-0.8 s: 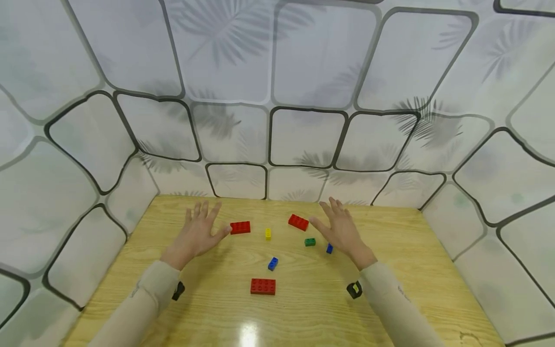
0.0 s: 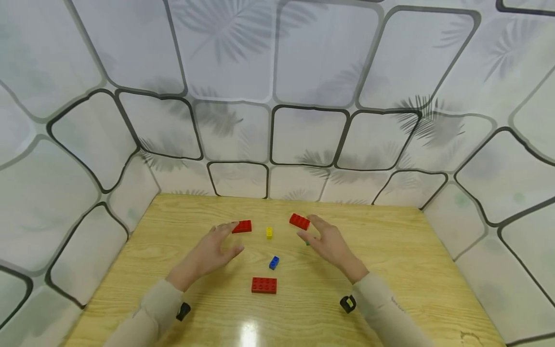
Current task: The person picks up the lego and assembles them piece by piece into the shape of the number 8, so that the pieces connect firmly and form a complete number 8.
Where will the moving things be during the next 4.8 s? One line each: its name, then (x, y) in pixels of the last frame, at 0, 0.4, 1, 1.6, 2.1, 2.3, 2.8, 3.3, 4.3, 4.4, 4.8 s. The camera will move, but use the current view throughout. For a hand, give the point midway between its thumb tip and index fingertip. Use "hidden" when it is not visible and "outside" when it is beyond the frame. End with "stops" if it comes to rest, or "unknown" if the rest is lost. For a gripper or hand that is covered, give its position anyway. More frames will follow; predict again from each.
small blue lego brick: (274, 262) (274, 262) (274, 262) (274, 262) (274, 262) (274, 262) (274, 262) (275, 261) (278, 271) stops
left hand: (241, 234) (246, 249) (251, 269) (255, 281) stops
right hand: (302, 224) (292, 234) (281, 247) (276, 255) (273, 261) (273, 262) (272, 263) (273, 262) (276, 271) stops

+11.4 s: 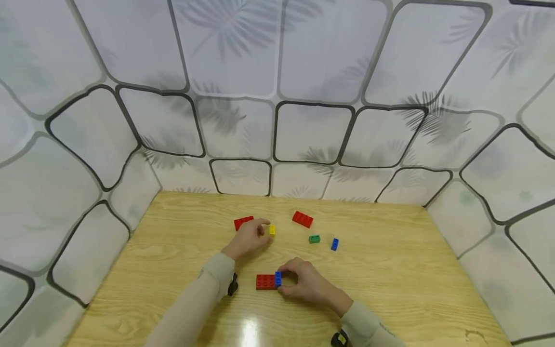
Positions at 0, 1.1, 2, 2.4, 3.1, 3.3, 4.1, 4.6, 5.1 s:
small yellow lego brick: (272, 230) (274, 232) (259, 244) (258, 253) (259, 271) stops
left hand: (271, 231) (273, 233) (260, 246) (259, 257) (259, 275) stops

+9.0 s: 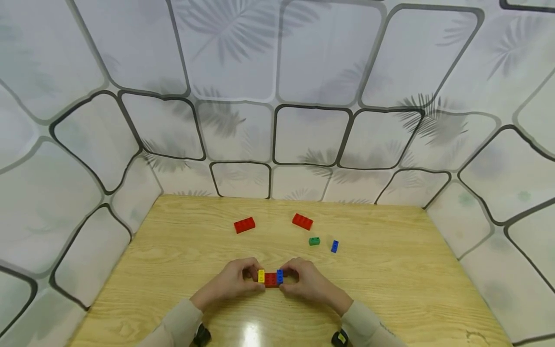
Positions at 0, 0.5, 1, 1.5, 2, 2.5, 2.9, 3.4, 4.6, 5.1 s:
right hand: (279, 280) (279, 280) (282, 276) (294, 249) (307, 227) stops

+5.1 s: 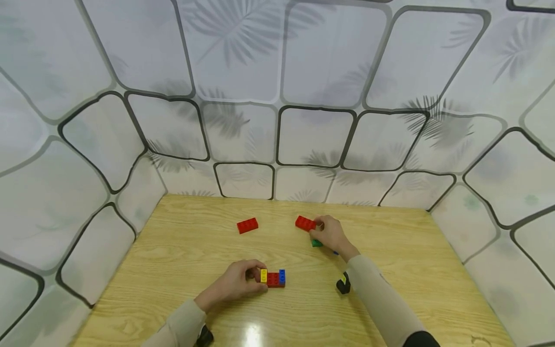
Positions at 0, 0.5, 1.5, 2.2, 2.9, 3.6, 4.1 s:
red 2x4 lego brick: (305, 224) (305, 225) (295, 236) (286, 252) (277, 263) (273, 269) (274, 269)
right hand: (312, 227) (311, 228) (302, 239) (293, 253) (285, 265) (281, 272) (281, 272)

